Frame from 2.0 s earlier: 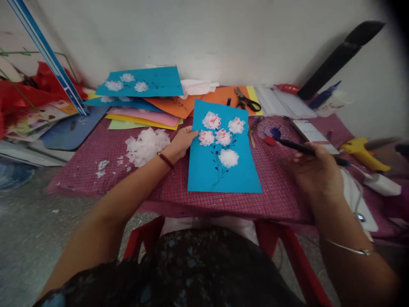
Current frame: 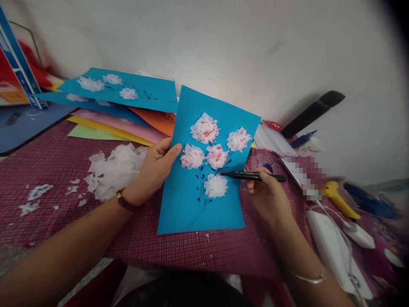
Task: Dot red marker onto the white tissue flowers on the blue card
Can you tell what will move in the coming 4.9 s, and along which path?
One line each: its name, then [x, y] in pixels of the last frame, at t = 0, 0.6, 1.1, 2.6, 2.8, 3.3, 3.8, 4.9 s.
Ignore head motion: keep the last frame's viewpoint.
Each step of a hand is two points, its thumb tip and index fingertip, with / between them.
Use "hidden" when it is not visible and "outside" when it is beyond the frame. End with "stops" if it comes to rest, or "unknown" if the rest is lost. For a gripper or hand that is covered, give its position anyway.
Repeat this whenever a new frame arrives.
black marker pen: [254, 177] [252, 177] [256, 177] [264, 176] [262, 176] [263, 175] [263, 177] [244, 189]
left hand: [185, 146]/[188, 145] [185, 146]/[188, 144] [184, 143]/[186, 141] [180, 140]/[179, 136] [179, 140]/[179, 136] [179, 141]/[178, 138] [179, 141]/[178, 140] [178, 143]/[181, 144]
right hand: [258, 173]/[254, 175] [256, 174]/[251, 175] [261, 173]/[255, 175] [268, 172]/[263, 172] [267, 173]/[261, 172] [266, 173]/[262, 173] [270, 175]/[262, 172] [242, 192]/[241, 185]

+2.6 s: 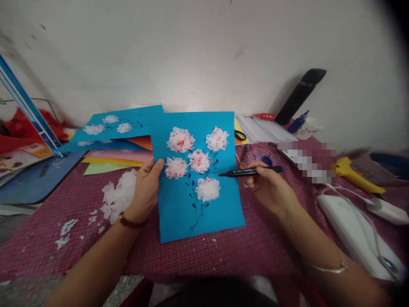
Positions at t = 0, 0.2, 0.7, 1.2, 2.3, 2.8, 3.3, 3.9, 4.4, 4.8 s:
blue card with five tissue flowers: [197, 172] [198, 171] [198, 171] [198, 172] [189, 177] [188, 178] stops
black marker pen: [252, 172] [250, 173] [251, 172] [250, 174] [236, 189] [234, 194] [235, 195] [233, 193] [238, 188] [288, 159]
left hand: [168, 159]/[169, 155] [168, 158]/[169, 154] [168, 159]/[168, 156] [168, 159]/[169, 158] [168, 161]/[171, 162] [169, 163]/[169, 166] stops
right hand: [254, 168]/[251, 169] [253, 169]/[249, 169] [253, 169]/[250, 170] [255, 170]/[250, 170] [235, 192]/[233, 186] [231, 197]/[227, 192] [232, 197]/[229, 193] [232, 196]/[229, 191] [238, 192]/[235, 186] [286, 156]/[286, 155]

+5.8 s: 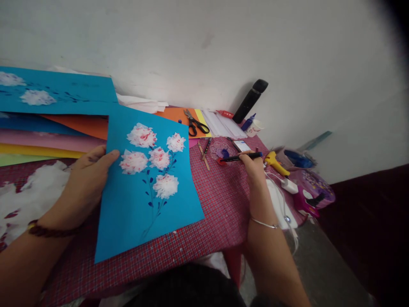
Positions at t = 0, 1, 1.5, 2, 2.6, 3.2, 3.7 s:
blue card with five tissue flowers: [149, 175] [152, 176] [149, 178] [151, 176] [155, 172] stops
black marker pen: [242, 157] [202, 176] [197, 182] [200, 180] [203, 178] [196, 184] [209, 175]
left hand: [134, 156]/[130, 150] [126, 156]/[126, 159] [126, 154]/[117, 159] [125, 155]/[124, 157] [124, 153]/[125, 154] stops
right hand: [239, 153]/[241, 155] [203, 176]/[199, 173] [196, 185]/[192, 180] [198, 182]/[195, 178] [200, 180]/[197, 176] [195, 187]/[191, 184] [206, 178]/[202, 175]

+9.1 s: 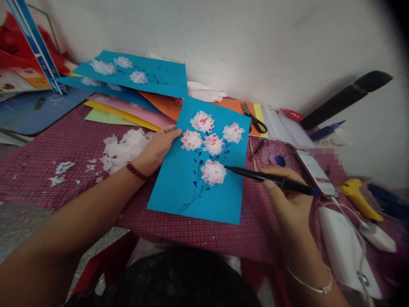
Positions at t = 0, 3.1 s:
right hand: [265, 180]/[264, 174] [272, 185]/[273, 179]

